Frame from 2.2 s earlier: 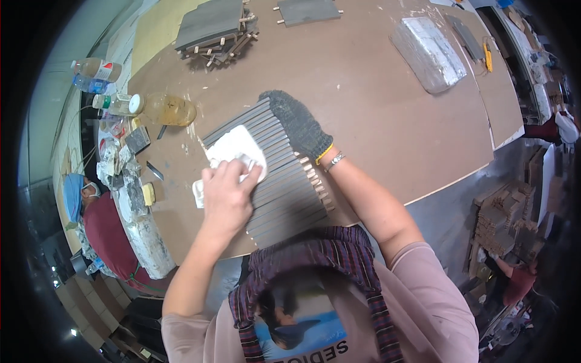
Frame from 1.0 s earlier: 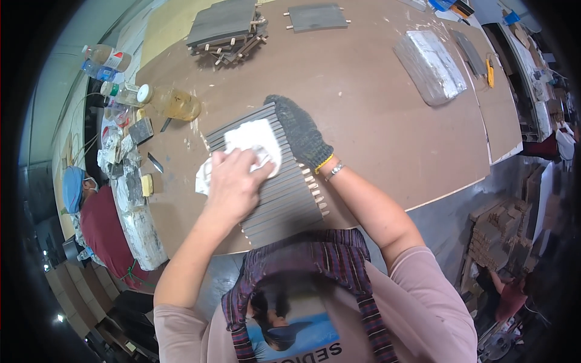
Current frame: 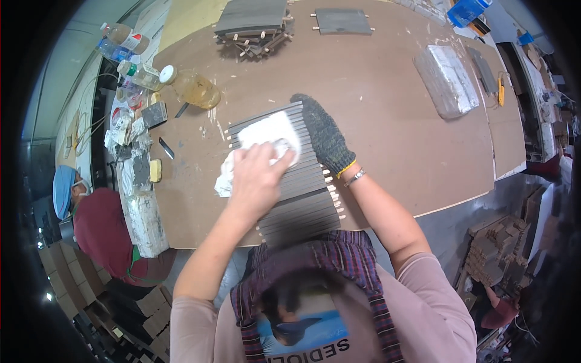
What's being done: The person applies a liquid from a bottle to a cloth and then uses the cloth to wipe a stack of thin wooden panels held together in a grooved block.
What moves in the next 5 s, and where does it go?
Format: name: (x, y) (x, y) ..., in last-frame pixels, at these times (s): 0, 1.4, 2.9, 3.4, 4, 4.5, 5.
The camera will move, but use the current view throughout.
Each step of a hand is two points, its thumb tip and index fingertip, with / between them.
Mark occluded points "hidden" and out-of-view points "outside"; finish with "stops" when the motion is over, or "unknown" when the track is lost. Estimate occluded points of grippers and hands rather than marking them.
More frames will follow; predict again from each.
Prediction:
stained white cloth: (263, 142) (273, 123) (207, 164) (211, 190) stops
white-capped bottle of yellow liquid: (192, 88) (192, 88) (192, 88) (192, 88) (192, 88) (182, 160) (189, 201)
stack of grey wooden panels with dowels: (286, 176) (287, 176) (282, 170) (294, 167) (294, 167) (291, 167) (295, 163)
left hand: (268, 171)/(285, 157) (279, 146)/(299, 138) (186, 165)/(191, 154) (187, 177)/(192, 162) (210, 98)/(185, 80) (190, 177)/(175, 149) (193, 211)/(183, 191)
right hand: (301, 119)/(296, 101) (298, 117)/(292, 99) (303, 118)/(296, 102) (311, 111)/(305, 96) (313, 113)/(306, 102) (313, 112)/(306, 99) (308, 117)/(305, 98)

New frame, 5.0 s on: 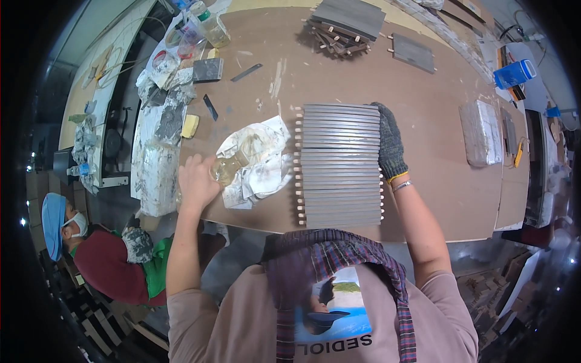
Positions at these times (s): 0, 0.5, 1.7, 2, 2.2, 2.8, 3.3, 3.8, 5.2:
stained white cloth: (257, 162) (257, 162) (257, 162) (257, 162) (257, 162) (257, 160) (259, 153) (306, 118) (375, 102)
white-capped bottle of yellow liquid: (222, 170) (214, 172) (218, 164) (220, 143) (231, 94) (261, 69) stops
stack of grey wooden panels with dowels: (341, 164) (340, 164) (338, 165) (338, 165) (338, 166) (341, 166) (338, 164) (329, 163) (329, 164)
left hand: (218, 182)/(214, 158) (202, 174)/(206, 162) (207, 167)/(209, 158) (216, 150)/(209, 131) (239, 109)/(225, 80) (239, 161)/(236, 131) (240, 157)/(244, 147) (291, 140)/(300, 128) (326, 104)/(347, 86)

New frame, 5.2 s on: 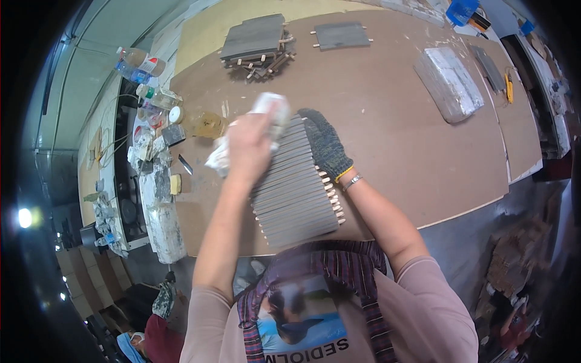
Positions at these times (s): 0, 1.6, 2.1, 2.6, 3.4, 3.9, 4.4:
stained white cloth: (259, 123) (270, 172) (287, 194) (290, 210) (253, 231) (226, 215) (205, 190)
left hand: (256, 132)/(264, 108) (276, 203)/(294, 189) (305, 209)/(323, 195) (301, 232)/(319, 220) (260, 238)/(269, 225) (238, 225)/(247, 205) (222, 182)/(209, 161)
right hand: (305, 127)/(302, 115) (313, 206)/(323, 168) (321, 236)/(322, 182) (318, 229)/(319, 181) (318, 228)/(324, 174) (317, 229)/(323, 175) (321, 233)/(329, 173)

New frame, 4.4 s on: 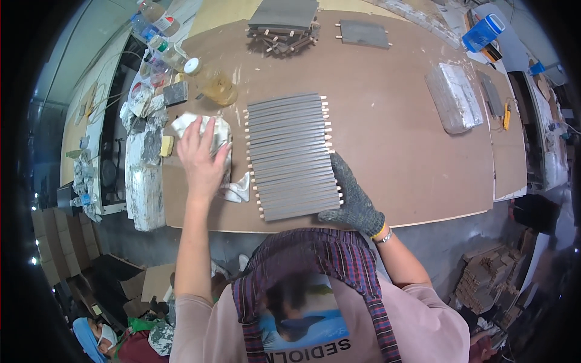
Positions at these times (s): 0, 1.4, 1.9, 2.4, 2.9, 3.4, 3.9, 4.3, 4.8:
stack of grey wooden panels with dowels: (291, 156) (285, 142) (285, 137) (285, 137) (285, 137) (290, 155) (291, 164) stops
left hand: (222, 146)/(215, 121) (268, 93)/(265, 87) (273, 81)/(272, 78) (272, 80)/(272, 80) (253, 92)/(254, 84) (258, 117)/(257, 105) (256, 127)/(257, 117) (248, 135)/(241, 115) (242, 164)/(245, 143)
right hand: (317, 213)/(334, 155) (309, 171)/(325, 139) (308, 169)/(325, 136) (307, 172)/(324, 138) (310, 173)/(324, 140) (319, 200)/(331, 158) (313, 216)/(329, 160) (360, 155)/(359, 126) (316, 120)/(319, 94)

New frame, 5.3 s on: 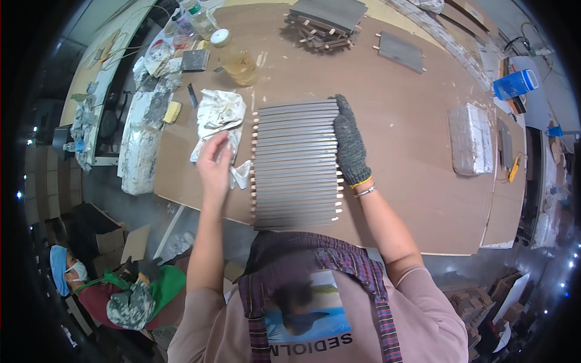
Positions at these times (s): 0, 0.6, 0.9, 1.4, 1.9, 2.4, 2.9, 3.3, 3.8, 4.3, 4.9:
stained white cloth: (221, 125) (221, 132) (245, 128) (309, 131) (287, 127) (308, 123) (294, 129) (226, 132) (221, 121) stops
stack of grey wooden panels with dowels: (296, 164) (295, 163) (295, 162) (298, 172) (298, 169) (298, 173) (296, 171) (292, 163) (294, 163) (300, 167) (297, 188)
left hand: (228, 147)/(225, 133) (228, 119)/(226, 108) (231, 119)/(235, 107) (301, 172)/(328, 161) (282, 169)/(309, 151) (296, 161)/(327, 147) (295, 157)/(322, 149) (220, 129)/(226, 117) (238, 124)/(244, 109) (259, 131)/(265, 110) (256, 157)/(261, 136)
right hand: (338, 119)/(336, 100) (331, 124)/(333, 103) (333, 123)/(333, 103) (329, 121)/(329, 101) (330, 122)/(329, 100) (324, 123)/(327, 101) (321, 125)/(325, 102) (332, 117)/(331, 101) (334, 119)/(334, 102) (341, 122)/(339, 104) (329, 151)/(325, 135)

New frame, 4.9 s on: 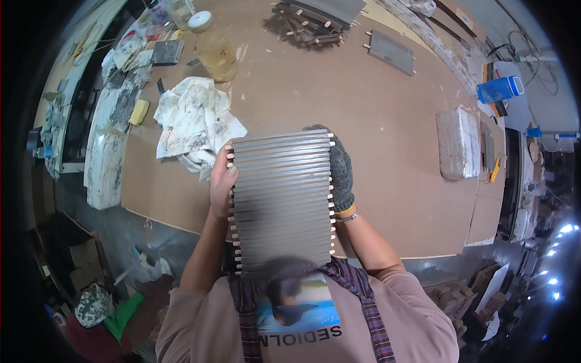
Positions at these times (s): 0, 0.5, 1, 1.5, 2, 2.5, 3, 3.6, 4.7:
stack of grey wooden panels with dowels: (282, 200) (274, 237) (289, 214) (284, 169) (282, 176) (286, 174) (289, 175) (288, 171) (282, 174)
small dark metal blade: (161, 87) (161, 87) (161, 87) (161, 87) (161, 87) (161, 87) (163, 84) (164, 76) (331, 149)
left hand: (235, 165)/(240, 139) (213, 210)/(215, 178) (234, 174)/(243, 148) (237, 126)/(253, 116) (193, 141)/(191, 118) (191, 152)/(191, 140) (164, 91)/(161, 91) (155, 90)/(162, 81) (295, 165)/(299, 152)
right hand: (320, 158)/(315, 139) (302, 190)/(297, 168) (332, 165)/(326, 144) (338, 133)/(330, 114) (338, 127)/(340, 107) (336, 132)/(345, 108) (331, 137)/(341, 113) (327, 138)/(337, 114) (310, 174)/(321, 104)

